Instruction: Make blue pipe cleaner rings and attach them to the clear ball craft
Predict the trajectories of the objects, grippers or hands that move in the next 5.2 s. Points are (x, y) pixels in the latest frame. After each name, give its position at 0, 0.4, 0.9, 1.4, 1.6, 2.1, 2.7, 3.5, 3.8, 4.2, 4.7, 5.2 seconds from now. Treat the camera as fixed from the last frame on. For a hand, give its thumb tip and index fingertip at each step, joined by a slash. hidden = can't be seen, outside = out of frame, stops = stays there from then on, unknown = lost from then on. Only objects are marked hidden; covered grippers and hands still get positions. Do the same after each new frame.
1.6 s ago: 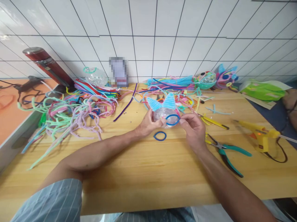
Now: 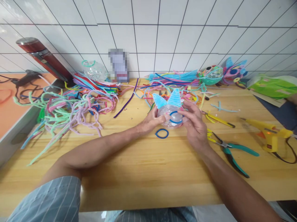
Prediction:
blue pipe cleaner ring: (176, 117) (176, 117) (176, 117) (175, 119) (176, 122) (176, 124) (175, 121) (174, 115) (174, 115) (174, 114) (175, 117) (175, 117)
left hand: (171, 116)/(171, 106) (171, 116)/(170, 105) (171, 115)/(171, 106) (169, 117)/(174, 111) (170, 119)/(174, 114) (169, 120)/(173, 115) (170, 118)/(173, 113) (168, 114)/(172, 107) (168, 113)/(170, 105) (169, 112)/(172, 106) stops
right hand: (183, 118)/(176, 112) (182, 118)/(177, 111) (176, 123)/(177, 111) (182, 123)/(176, 113) (181, 128)/(176, 117) (182, 129)/(176, 119) (181, 125)/(177, 116) (176, 120)/(176, 111) (173, 120)/(175, 110) (174, 119)/(175, 110) (175, 122)/(176, 112) (174, 122)/(176, 113)

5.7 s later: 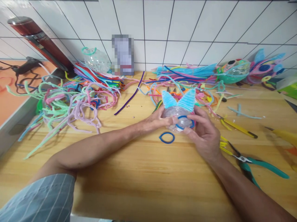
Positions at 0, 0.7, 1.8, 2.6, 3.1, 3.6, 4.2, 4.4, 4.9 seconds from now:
clear ball with light blue ears: (178, 115) (178, 114) (178, 115) (178, 113) (170, 117) stops
blue pipe cleaner ring: (185, 123) (185, 123) (186, 122) (180, 123) (176, 124) (177, 125) stops
left hand: (180, 119)/(182, 107) (181, 119)/(183, 110) (183, 123)/(182, 111) (180, 119)/(172, 103) (173, 123)/(161, 107) (169, 126)/(168, 120) (169, 129)/(173, 122) stops

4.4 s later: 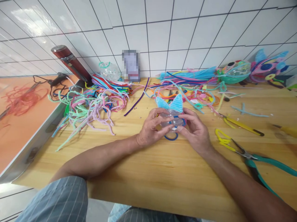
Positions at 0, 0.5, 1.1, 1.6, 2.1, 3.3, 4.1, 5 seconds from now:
right hand: (177, 127)/(178, 117) (177, 128)/(178, 117) (184, 123)/(181, 118) (184, 124)/(179, 117) (185, 124)/(179, 118) (182, 128)/(177, 118) (180, 128)/(178, 118) (185, 132)/(183, 135)

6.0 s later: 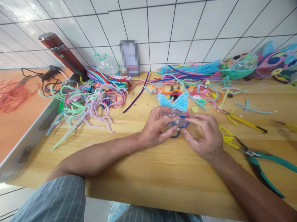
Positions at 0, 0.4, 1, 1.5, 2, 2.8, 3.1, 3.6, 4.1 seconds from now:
clear ball with light blue ears: (174, 114) (174, 113) (174, 114) (173, 113) (173, 113) (174, 113) (175, 115) (177, 113) (180, 113)
right hand: (183, 128)/(184, 120) (184, 126)/(185, 118) (188, 121)/(189, 117) (187, 122)/(188, 117) (187, 121)/(188, 117) (184, 125)/(184, 116) (182, 125)/(182, 116) (184, 124)/(184, 117) (186, 126)/(187, 116)

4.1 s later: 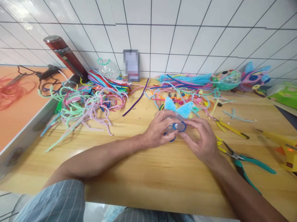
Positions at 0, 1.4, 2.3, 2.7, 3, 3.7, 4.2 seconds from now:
yellow hot glue gun: (287, 147) hidden (213, 141) (207, 141) (206, 141) (208, 140) (210, 140)

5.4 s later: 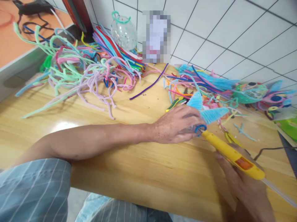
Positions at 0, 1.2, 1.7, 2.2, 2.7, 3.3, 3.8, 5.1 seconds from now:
right hand: (218, 153)/(219, 152) (217, 153)/(218, 152) (216, 150)/(216, 149) (217, 153)/(216, 152) (254, 160)/(257, 158) (276, 157)/(278, 164) unknown

